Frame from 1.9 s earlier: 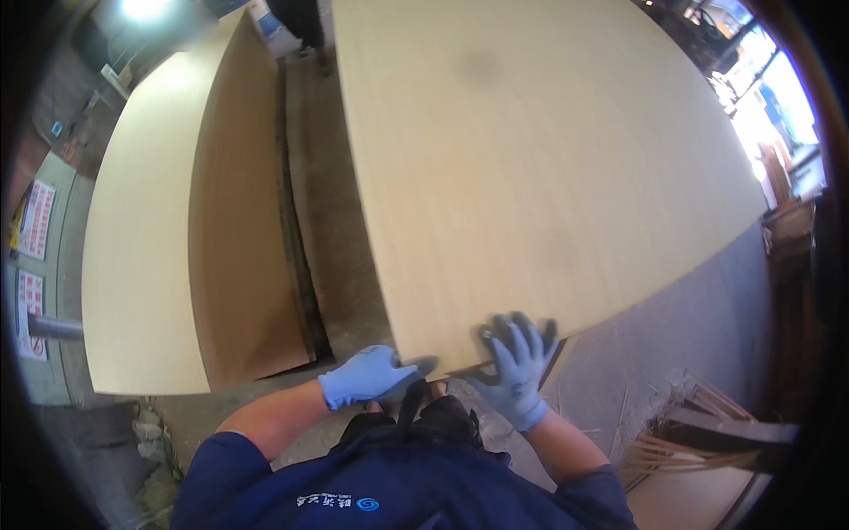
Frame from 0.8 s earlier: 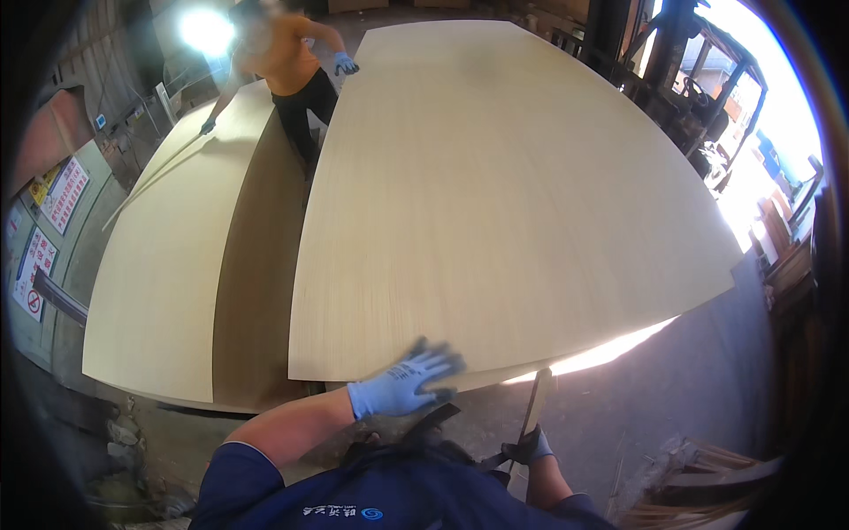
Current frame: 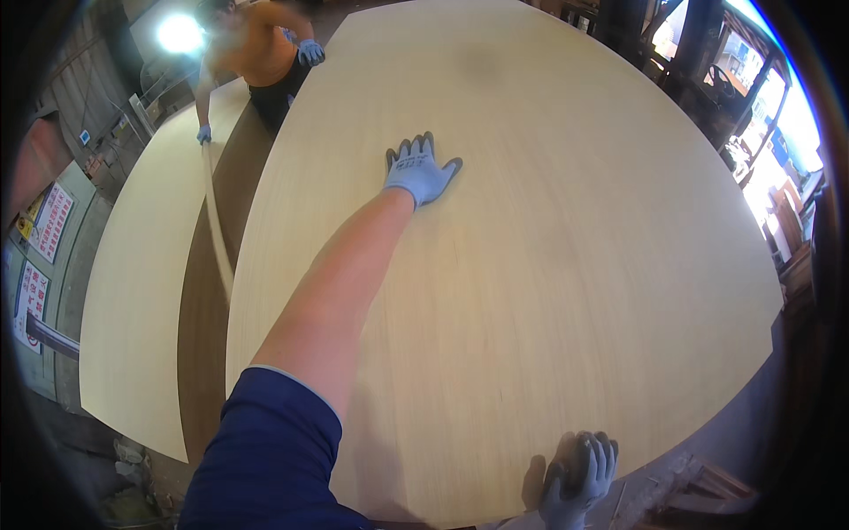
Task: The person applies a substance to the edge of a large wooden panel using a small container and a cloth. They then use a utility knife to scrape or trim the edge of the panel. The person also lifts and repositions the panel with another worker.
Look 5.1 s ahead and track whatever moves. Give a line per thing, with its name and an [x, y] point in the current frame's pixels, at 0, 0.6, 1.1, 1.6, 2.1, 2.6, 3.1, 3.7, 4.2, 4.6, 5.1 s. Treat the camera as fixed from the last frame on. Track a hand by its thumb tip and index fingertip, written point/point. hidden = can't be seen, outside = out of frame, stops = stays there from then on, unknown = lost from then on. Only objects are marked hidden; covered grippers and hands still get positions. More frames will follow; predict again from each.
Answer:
metal utility knife: hidden hidden hidden hidden hidden hidden hidden hidden outside [353, 526] [599, 346]
left hand: [456, 164]/[426, 136] [438, 357]/[447, 318] [454, 205]/[433, 170] [467, 223]/[442, 183] [275, 524]/[280, 515] outside unknown
right hand: [561, 467]/[585, 443] [567, 455]/[588, 431] [571, 458]/[591, 435] [581, 456]/[599, 435] [328, 510]/[318, 480] [323, 464]/[330, 457] [148, 522]/[148, 518] unknown

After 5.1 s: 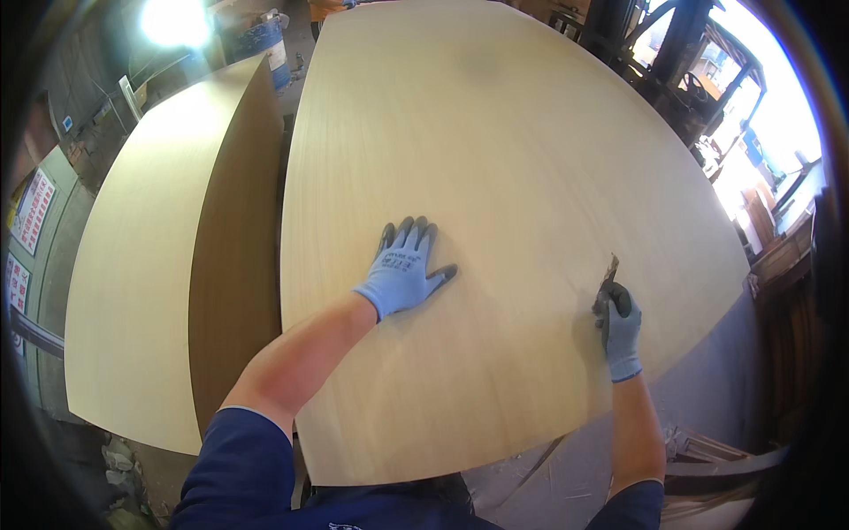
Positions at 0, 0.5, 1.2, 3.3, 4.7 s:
metal utility knife: [606, 285] [587, 279] [590, 286] [458, 157] [599, 452]
left hand: [450, 270]/[427, 225] [479, 142]/[448, 118] [481, 150]/[453, 126] unknown
right hand: [605, 307]/[604, 290] [591, 293]/[587, 283] [593, 302]/[589, 292] [474, 151]/[463, 149] [605, 462]/[600, 449]

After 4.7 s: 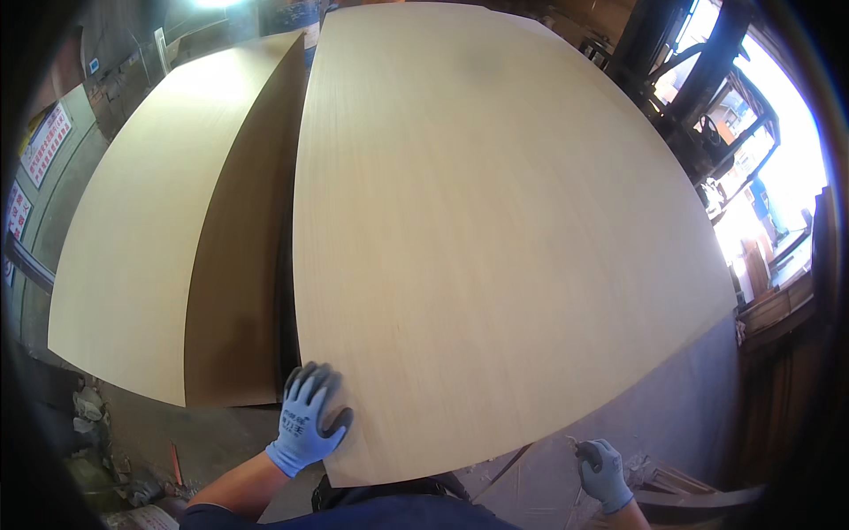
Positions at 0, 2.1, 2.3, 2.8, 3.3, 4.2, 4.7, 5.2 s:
large pale plywood panel: [484, 212] [158, 128] [124, 220] [130, 276] [137, 280] [140, 272] [148, 267] [148, 267]
metal utility knife: [580, 448] hidden [108, 296] [217, 345] [226, 255] [452, 263] [615, 339] [533, 302]
left hand: [346, 413]/[333, 377] [276, 368]/[300, 370] [274, 378]/[296, 372] [204, 437]/[193, 433] [186, 409]/[179, 397] [186, 392]/[164, 380] [380, 415]/[374, 394] [254, 395]/[247, 380]

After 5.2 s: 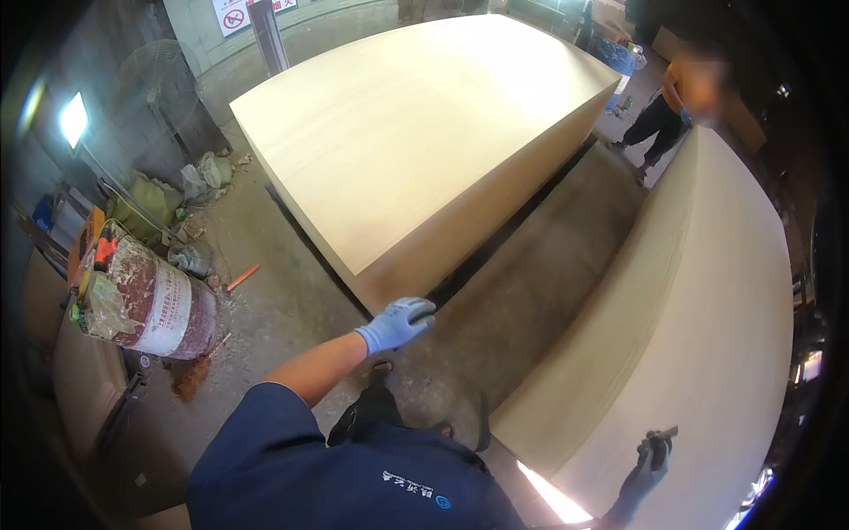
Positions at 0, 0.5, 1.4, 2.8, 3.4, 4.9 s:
large pale plywood panel: [723, 325] [723, 325] [723, 325] [723, 325] [723, 325] [660, 374]
metal utility knife: [662, 437] [475, 204] [471, 178] [557, 370] outside outside
left hand: [427, 323]/[430, 308] [355, 210]/[342, 197] [349, 216]/[338, 202] [342, 207]/[329, 193] [530, 495]/[531, 494] [401, 246]/[391, 225]
right hand: [648, 444]/[650, 436] [480, 212]/[482, 209] [478, 186]/[475, 177] [554, 384]/[561, 369] outside outside

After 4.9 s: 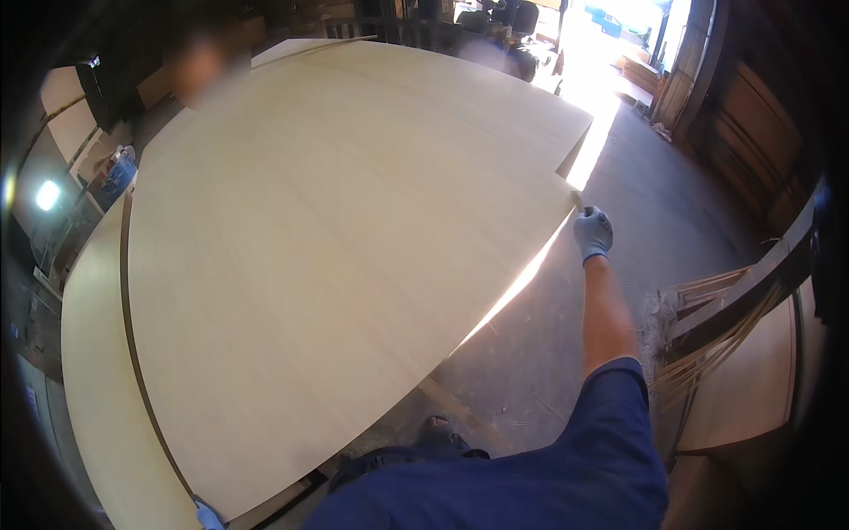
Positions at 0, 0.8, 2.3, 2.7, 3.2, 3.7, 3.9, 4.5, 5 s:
large pale plywood panel: [338, 232] [283, 268] stops
long thin wooden strip: [460, 412] [460, 412] [334, 193] [560, 306] [451, 207] [500, 175] [640, 286] [504, 411] [465, 420]
metal utility knife: [580, 205] [269, 358] [220, 386] [220, 365] [222, 379] [213, 385] [218, 374] [309, 432] [433, 371]
left hand: [197, 490]/[186, 491] [297, 373]/[305, 370] [232, 403]/[223, 387] [230, 383]/[228, 371] [229, 392]/[227, 382] [222, 399]/[220, 382] [228, 391]/[228, 379] [319, 455]/[323, 439] [376, 447]/[369, 426]
right hand: [583, 213]/[585, 215] [488, 384]/[483, 399] [325, 191]/[337, 171] [560, 339]/[580, 312] [455, 221]/[472, 192] [498, 178]/[514, 161] [633, 285]/[637, 284] [510, 367]/[499, 378] [428, 389]/[420, 382]

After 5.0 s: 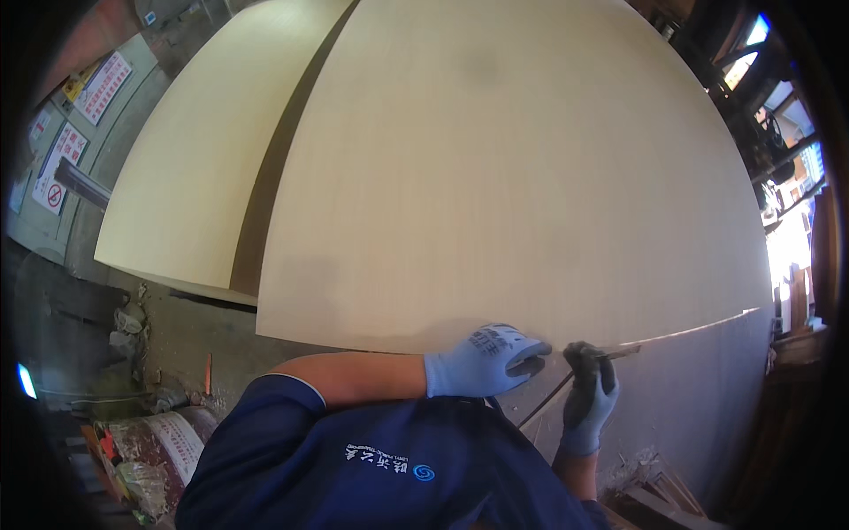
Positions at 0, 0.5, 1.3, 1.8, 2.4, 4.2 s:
large pale plywood panel: [511, 172] [491, 169] [528, 140] outside [209, 165] [202, 164]
metal utility knife: [610, 352] [649, 321] hidden hidden [265, 244] [647, 250]
left hand: [522, 370]/[533, 349] [262, 287]/[291, 297] [344, 302]/[347, 316] [340, 272]/[356, 278] [273, 331]/[284, 318] [290, 328]/[276, 305]
right hand: [595, 361]/[589, 350] [640, 317]/[635, 318] [756, 340]/[772, 327] unknown

